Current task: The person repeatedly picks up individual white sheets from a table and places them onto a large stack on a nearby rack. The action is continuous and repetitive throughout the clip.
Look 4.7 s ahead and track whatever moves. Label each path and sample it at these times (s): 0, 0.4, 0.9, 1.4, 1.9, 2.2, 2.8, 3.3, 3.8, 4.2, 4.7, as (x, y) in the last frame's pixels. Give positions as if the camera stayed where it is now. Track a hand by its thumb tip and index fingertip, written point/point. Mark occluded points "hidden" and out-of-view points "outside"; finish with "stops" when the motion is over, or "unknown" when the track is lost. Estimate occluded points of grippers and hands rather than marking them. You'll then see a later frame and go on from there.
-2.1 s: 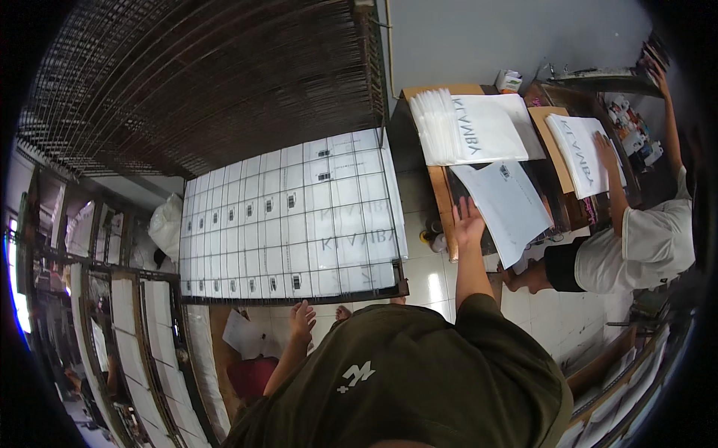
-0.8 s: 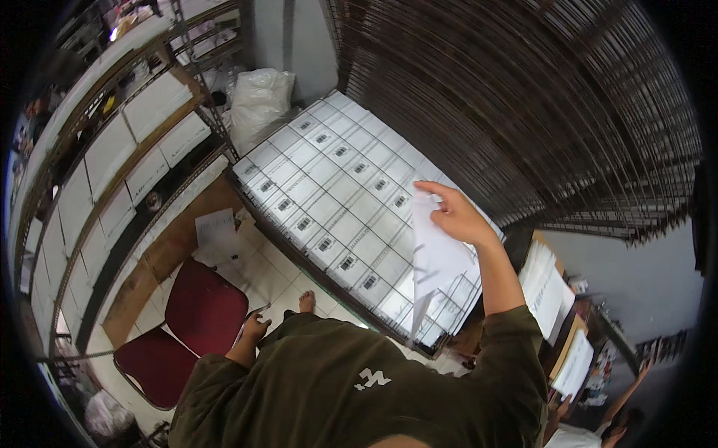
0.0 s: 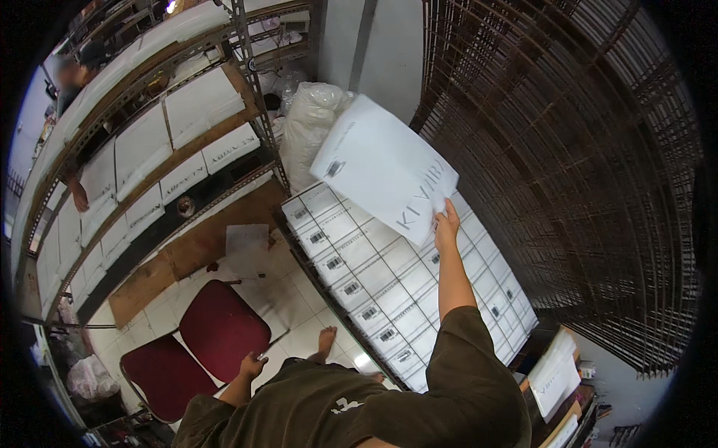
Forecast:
white KLAMBY printed sheet: (384, 168) (408, 183) (407, 188) (408, 177) stops
white KLAMBY printed sheet: (564, 431) (564, 431) (564, 431) (564, 431) (564, 431) (564, 431) (564, 431) (509, 421) (514, 372) (462, 348) (424, 217)
left hand: (266, 358)/(255, 354) (241, 369)/(234, 367) (243, 358)/(235, 356) (244, 353)/(237, 350) (292, 324)/(289, 314) (332, 333)/(331, 319) (306, 352)/(299, 338) (322, 373)/(315, 358) (318, 366)/(308, 354) (301, 354)/(290, 345) (276, 345)/(265, 337)
right hand: (438, 216)/(446, 200) (437, 224)/(450, 215) (439, 230)/(450, 221) (428, 243)/(442, 235) (454, 367)/(463, 361) (490, 414)/(496, 415) (523, 431)/(518, 422) (527, 429)/(528, 438) (545, 376)/(553, 356) (498, 346)/(477, 315) (470, 266)/(485, 246)

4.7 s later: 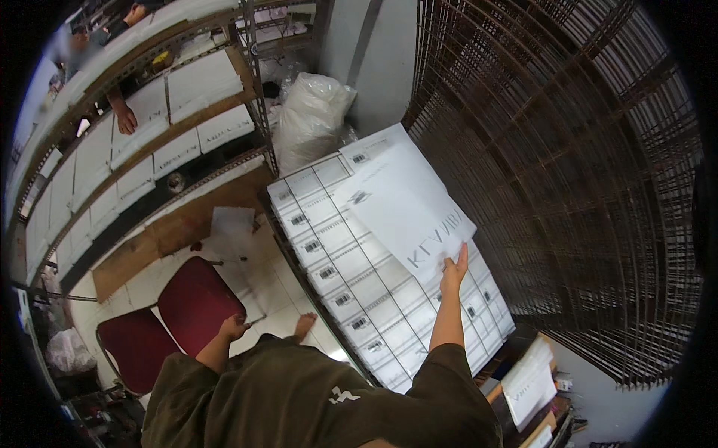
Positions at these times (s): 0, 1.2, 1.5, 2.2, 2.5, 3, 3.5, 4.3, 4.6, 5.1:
white KLAMBY printed sheet: (406, 211) (400, 172) stops
white KLAMBY printed sheet: (541, 438) (541, 438) (541, 438) (541, 438) (541, 438) (481, 436) (499, 406) (436, 254) (428, 237) (424, 229)
left hand: (250, 325)/(240, 316) (262, 321)/(254, 312) (290, 315)/(283, 304) (303, 325)/(300, 312) (300, 339)/(297, 324) (306, 348)/(300, 331) (306, 353)/(298, 338) (269, 333)/(260, 324) (255, 329)/(246, 319) (241, 326)/(231, 320)
right hand: (448, 262)/(465, 244) (412, 319)/(422, 311) (450, 387)/(459, 384) (466, 436)/(468, 441) (492, 442)/(484, 441) (473, 437)/(472, 436) (524, 404)/(543, 390) (493, 291)/(508, 260) (453, 284)/(469, 271) (445, 276)/(459, 264)

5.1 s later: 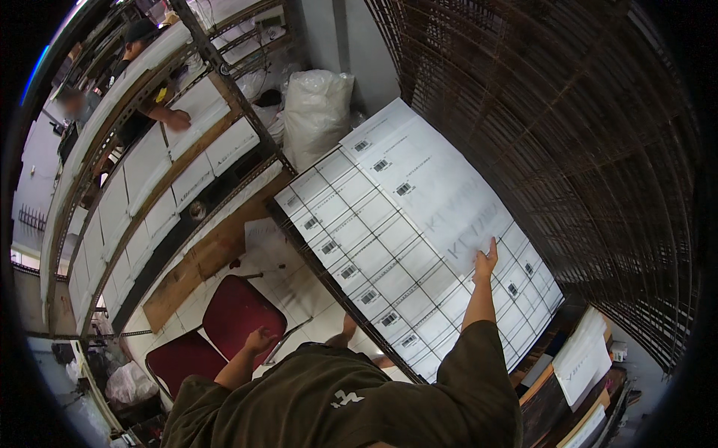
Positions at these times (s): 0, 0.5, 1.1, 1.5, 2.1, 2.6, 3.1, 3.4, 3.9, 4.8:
white KLAMBY printed sheet: (587, 427) (587, 427) (587, 427) (587, 427) (587, 427) (587, 427) (535, 406) (540, 396) (512, 367) (460, 229)
left hand: (276, 336)/(267, 331) (281, 336)/(271, 329) (308, 324)/(301, 313) (342, 323)/(337, 309) (351, 342)/(347, 329) (339, 339)/(339, 332) (339, 346)/(333, 333) (347, 354)/(340, 339) (322, 350)/(314, 338) (265, 346)/(257, 338)
right hand: (478, 254)/(492, 237) (478, 251)/(492, 237) (470, 339)/(483, 332) (485, 413)/(503, 414) (488, 418)/(499, 418) (538, 419)/(534, 423) (524, 414)/(525, 414) (553, 408)/(568, 402) (511, 375)/(504, 348) (494, 271)/(509, 258)

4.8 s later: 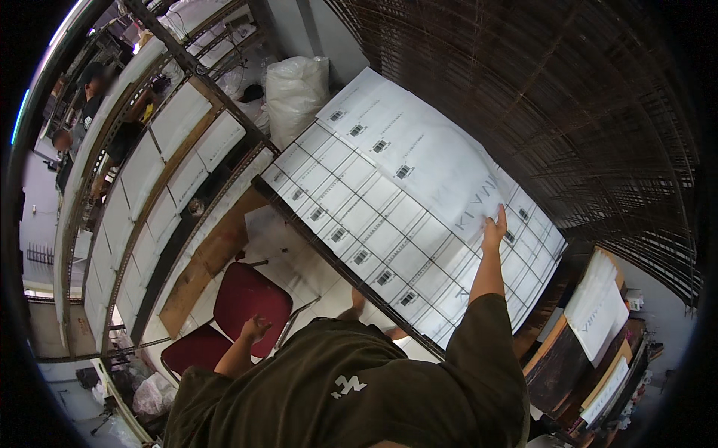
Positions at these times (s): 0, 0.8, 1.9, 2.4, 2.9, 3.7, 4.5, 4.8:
white KLAMBY printed sheet: (447, 181) (452, 180) (424, 145) stops
white KLAMBY printed sheet: (606, 391) (606, 391) (606, 391) (606, 391) (553, 369) (525, 365) (480, 192) (479, 195)
left hand: (271, 324)/(264, 318) (280, 321)/(272, 314) (342, 305)/(339, 291) (348, 313)/(342, 299) (337, 316)/(334, 301) (347, 341)/(337, 331) (310, 326)/(300, 318) (302, 330)/(292, 322)
right hand: (487, 219)/(500, 204) (491, 217)/(506, 203) (517, 376)/(529, 378) (567, 385)/(561, 387) (558, 369)/(564, 370) (541, 343)/(526, 321) (516, 240)/(526, 222) (509, 235)/(519, 221)

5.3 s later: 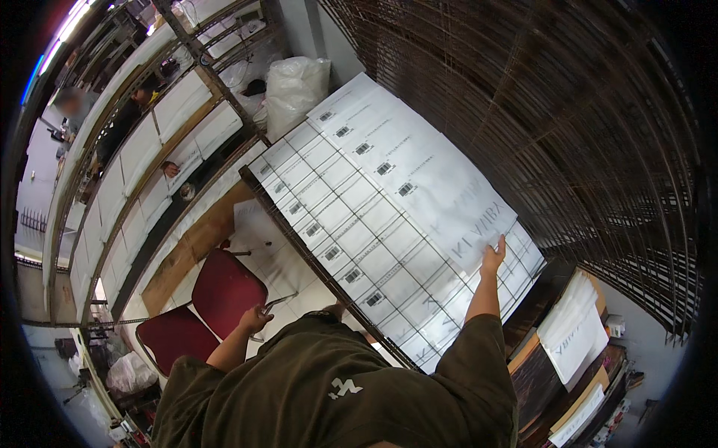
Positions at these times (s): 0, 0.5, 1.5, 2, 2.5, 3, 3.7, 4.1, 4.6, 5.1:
white KLAMBY printed sheet: (454, 205) (430, 171) stops
white KLAMBY printed sheet: (578, 417) (578, 417) (578, 417) (578, 417) (522, 386) (521, 350) (476, 236) stops
left hand: (272, 317)/(263, 309) (275, 310)/(269, 304) (334, 311)/(330, 299) (317, 312)/(313, 297) (320, 316)/(316, 302) (328, 327)/(321, 314) (290, 329)/(281, 319) (265, 337)/(255, 330) (270, 338)/(259, 330) (279, 334)/(269, 325)
right hand: (487, 247)/(501, 235) (471, 291)/(484, 285) (467, 387)/(490, 386) (532, 403)/(527, 404) (520, 386)/(520, 387) (538, 359)/(558, 336) (521, 290)/(537, 269) (500, 268)/(514, 255) (501, 267)/(514, 253) (469, 294)/(485, 288)

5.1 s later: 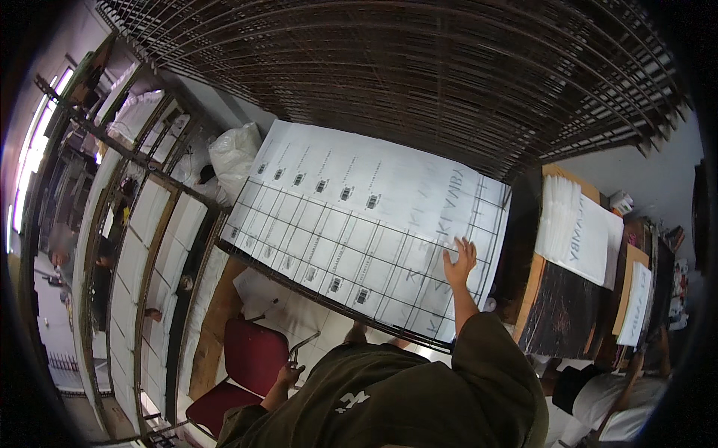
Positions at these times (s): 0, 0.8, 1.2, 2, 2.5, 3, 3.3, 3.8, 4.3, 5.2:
white KLAMBY printed sheet: (635, 304) (635, 304) (635, 304) (635, 304) (560, 305) (551, 299) (503, 317) (444, 204) stops
left hand: (304, 367)/(295, 363) (344, 331)/(337, 323) (340, 328)/(335, 318) (335, 329)/(329, 318) (333, 334)/(327, 322) (344, 340)/(337, 333) (341, 344)/(332, 337) (324, 356)/(314, 351) (307, 372)/(296, 368) (318, 361)/(308, 357)
right hand: (447, 252)/(458, 239) (491, 342)/(522, 323) (483, 340)/(518, 320) (540, 320)/(554, 325) (542, 314)/(544, 314) (575, 279)/(583, 260) (501, 300)/(476, 276) (508, 243)/(512, 214) (491, 228)/(496, 209) (491, 246)/(499, 234)

